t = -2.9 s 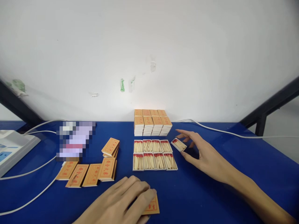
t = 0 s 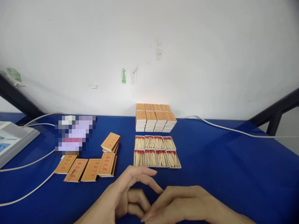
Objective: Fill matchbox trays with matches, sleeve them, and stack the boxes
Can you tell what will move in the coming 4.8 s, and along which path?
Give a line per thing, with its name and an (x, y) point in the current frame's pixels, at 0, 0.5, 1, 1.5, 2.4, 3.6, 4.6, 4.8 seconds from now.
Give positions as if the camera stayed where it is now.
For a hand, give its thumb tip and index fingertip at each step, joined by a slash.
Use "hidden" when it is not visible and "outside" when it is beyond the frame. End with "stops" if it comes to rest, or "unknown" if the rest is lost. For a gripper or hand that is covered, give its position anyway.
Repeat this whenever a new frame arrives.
orange matchbox sleeve: hidden hidden hidden (178, 116) (169, 117) stops
left hand: (153, 223)/(156, 173) (154, 221)/(160, 178) outside/(153, 167) (149, 203)/(146, 162) (147, 192)/(144, 168) unknown

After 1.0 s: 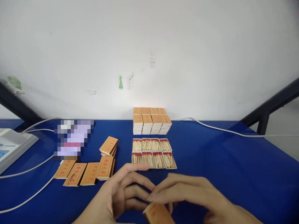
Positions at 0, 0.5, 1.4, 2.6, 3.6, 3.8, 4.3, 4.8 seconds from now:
orange matchbox sleeve: hidden (174, 119) (165, 119) stops
left hand: outside/(149, 168) (145, 201)/(143, 164) (143, 192)/(140, 169) unknown

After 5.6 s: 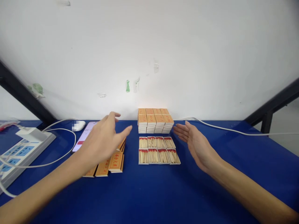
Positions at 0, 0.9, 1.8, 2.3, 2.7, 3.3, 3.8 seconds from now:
orange matchbox sleeve: hidden (150, 163) (155, 191) (153, 187) (152, 186) stops
white tray of matches: (173, 156) (174, 156) (179, 161) (178, 162) (182, 160) (173, 188) (173, 185)
left hand: (132, 125)/(122, 118) (149, 166)/(151, 148) (155, 198)/(158, 175) (156, 189)/(157, 173) (154, 188)/(157, 172) (152, 190)/(150, 163) (154, 194)/(152, 165)
right hand: (184, 122)/(173, 123) (175, 150)/(180, 158) (177, 153)/(183, 163) (175, 155)/(184, 159) (182, 159)/(186, 160) (179, 198)/(167, 181) (177, 191)/(162, 177)

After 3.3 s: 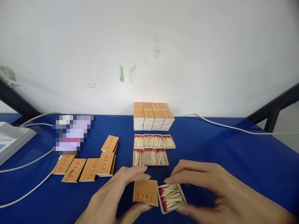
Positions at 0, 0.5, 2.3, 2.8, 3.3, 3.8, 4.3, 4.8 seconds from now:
orange matchbox sleeve: (146, 192) (147, 195) (169, 215) (188, 142) (191, 147) stops
orange matchbox sleeve: (110, 144) (110, 144) (110, 144) (110, 144) (110, 144) (111, 144) (150, 197) (151, 213)
left hand: (146, 200)/(145, 168) (148, 206)/(147, 171) (130, 177)/(133, 152) (115, 144)/(99, 123) (114, 144)/(100, 123) (113, 146)/(101, 125) (137, 192)/(145, 167) (149, 222)/(157, 188)
right hand: (179, 213)/(164, 190) (176, 203)/(159, 186) outside/(160, 206) (183, 145)/(185, 136) (182, 149)/(174, 141) (182, 148)/(177, 151) (178, 146)/(176, 145) (175, 148)/(173, 145)

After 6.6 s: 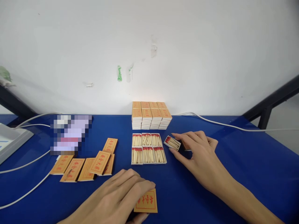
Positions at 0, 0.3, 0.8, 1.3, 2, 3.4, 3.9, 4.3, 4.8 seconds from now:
orange matchbox sleeve: (145, 200) (146, 201) (145, 198) (139, 174) (143, 179) (154, 217) (180, 147) (191, 138) (190, 141)
white tray of matches: (172, 143) (174, 143) (174, 144) (168, 152) (163, 177) hidden hidden hidden hidden
left hand: (137, 202)/(155, 192) (137, 204)/(155, 192) (139, 199)/(152, 186) (136, 182)/(138, 161) (138, 187)/(139, 165) (146, 204)/(148, 158) (149, 206)/(147, 157) (148, 208)/(147, 159) (145, 204)/(141, 156)
right hand: (170, 146)/(170, 137) (172, 145)/(170, 136) (173, 145)/(171, 138) (171, 158)/(166, 144) (166, 184)/(154, 166) unknown

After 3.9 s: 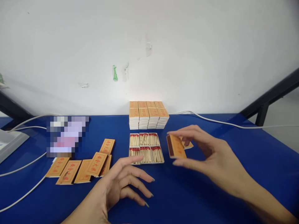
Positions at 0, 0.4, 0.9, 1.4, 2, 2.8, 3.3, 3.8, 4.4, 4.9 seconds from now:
orange matchbox sleeve: (177, 147) (188, 138) stops
orange matchbox sleeve: (96, 164) (96, 164) (96, 164) (98, 161) (100, 159) (134, 197) (136, 194) (136, 194) (136, 190) (136, 188)
white tray of matches: (157, 155) (157, 155) (157, 155) (157, 155) (158, 155) (161, 156) (161, 155) (164, 155) (165, 159) (166, 162)
left hand: (144, 208)/(144, 157) (143, 210)/(144, 159) (141, 205)/(137, 157) (110, 148)/(103, 141) (111, 155)/(104, 137) (136, 201)/(145, 179) (135, 200)/(144, 178) (139, 196)/(144, 178) (136, 192)/(143, 171) (135, 192)/(142, 172)
right hand: (173, 162)/(170, 134) (186, 143)/(182, 130) (184, 146)/(178, 132) (182, 146)/(179, 124) (163, 162)/(160, 163) (173, 157)/(166, 159) (160, 161)/(158, 146) (165, 158)/(161, 143) (167, 163)/(159, 149) (166, 164)/(164, 158)

